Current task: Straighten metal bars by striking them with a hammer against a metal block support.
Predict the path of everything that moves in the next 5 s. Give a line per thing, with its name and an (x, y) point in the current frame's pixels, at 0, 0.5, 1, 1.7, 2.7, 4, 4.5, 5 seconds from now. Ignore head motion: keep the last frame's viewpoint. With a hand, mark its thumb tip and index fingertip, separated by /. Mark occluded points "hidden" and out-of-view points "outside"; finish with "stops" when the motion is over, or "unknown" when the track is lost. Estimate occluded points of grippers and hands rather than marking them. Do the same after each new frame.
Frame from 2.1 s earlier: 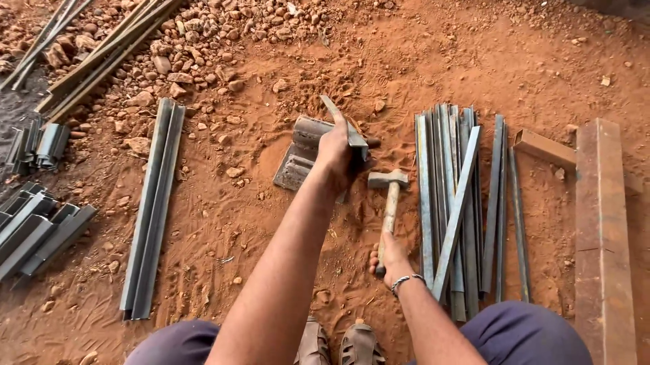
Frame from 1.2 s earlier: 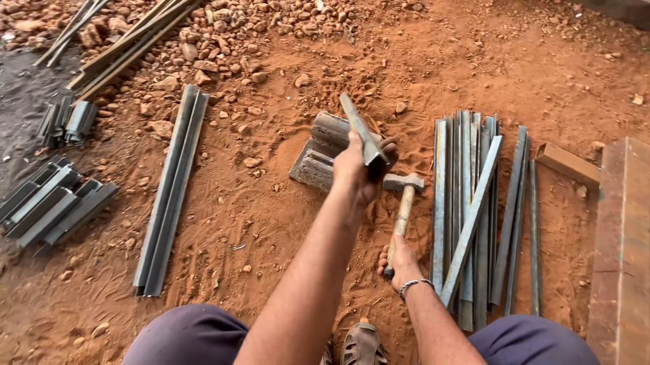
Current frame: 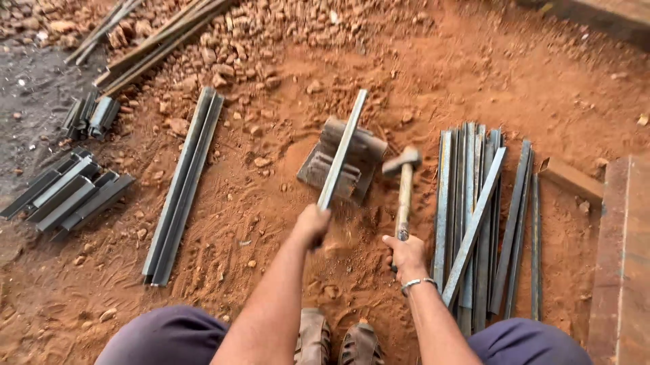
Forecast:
grey steel angle bar: (341, 154) (329, 166) (321, 178) (381, 122) (383, 121) (388, 122) (384, 118) (383, 119)
hammer with wooden handle: (404, 198) (370, 144) (362, 133) (413, 220) (411, 224) stops
left hand: (328, 213)/(321, 216) (310, 232)/(300, 231) (302, 250)/(289, 250) (381, 137)/(403, 140) (383, 136)/(409, 135) (378, 125)/(394, 144) (381, 123)/(397, 140) (376, 123)/(390, 143)
right hand: (386, 239)/(391, 244) (374, 193)/(381, 205) (371, 183)/(377, 196) (402, 243)/(395, 257) (400, 246)/(391, 259) stops

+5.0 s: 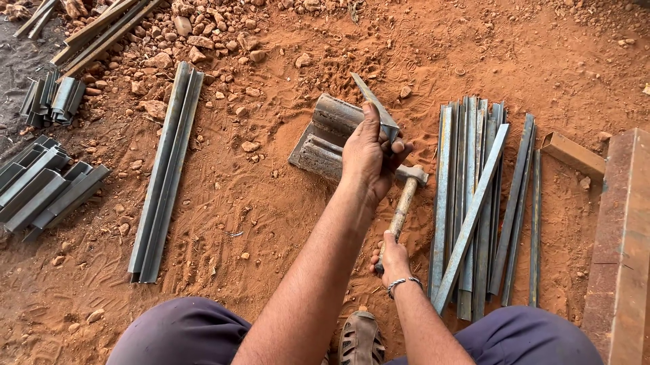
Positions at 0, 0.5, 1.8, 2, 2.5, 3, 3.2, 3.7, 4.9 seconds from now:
grey steel angle bar: (374, 100) (375, 99) (346, 141) (348, 134) (349, 133) (366, 94) (370, 90) (362, 95) (359, 88)
hammer with wooden handle: (400, 209) (402, 208) (397, 127) (433, 60) (411, 170) (413, 204) (412, 207) stops
left hand: (366, 105)/(382, 128) (366, 104)/(382, 127) (330, 195)/(324, 199) (329, 206)/(323, 215) (352, 189)/(355, 197) (356, 90)/(391, 110) (357, 83)/(386, 104) (355, 100)/(374, 106) (352, 99)/(373, 98)
right hand: (388, 232)/(381, 245) (389, 231)/(381, 244) (398, 178)/(393, 187) (409, 146)/(407, 147) (401, 209)/(401, 224) (399, 225)/(395, 239) (397, 227)/(393, 241) stops

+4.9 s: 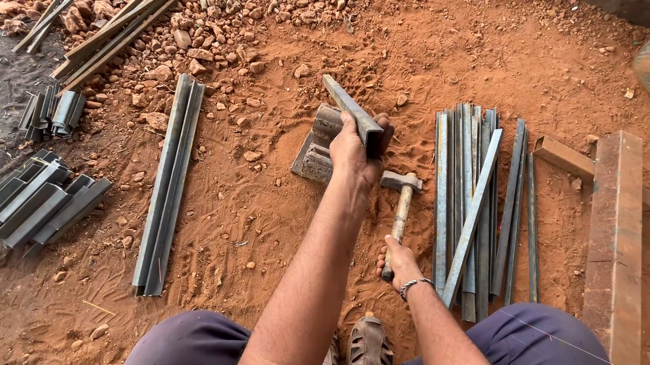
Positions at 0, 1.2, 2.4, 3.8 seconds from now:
grey steel angle bar: (350, 105) (300, 178) (348, 115) (354, 105)
hammer with wooden handle: (400, 216) (339, 142) (391, 199) (387, 206)
left hand: (343, 117)/(363, 115) (283, 238)/(277, 258) (344, 132)/(362, 133) (343, 109)/(369, 125)
right hand: (388, 237)/(384, 250) (349, 168)/(355, 181) (379, 219)/(374, 235) (376, 223)/(370, 237)

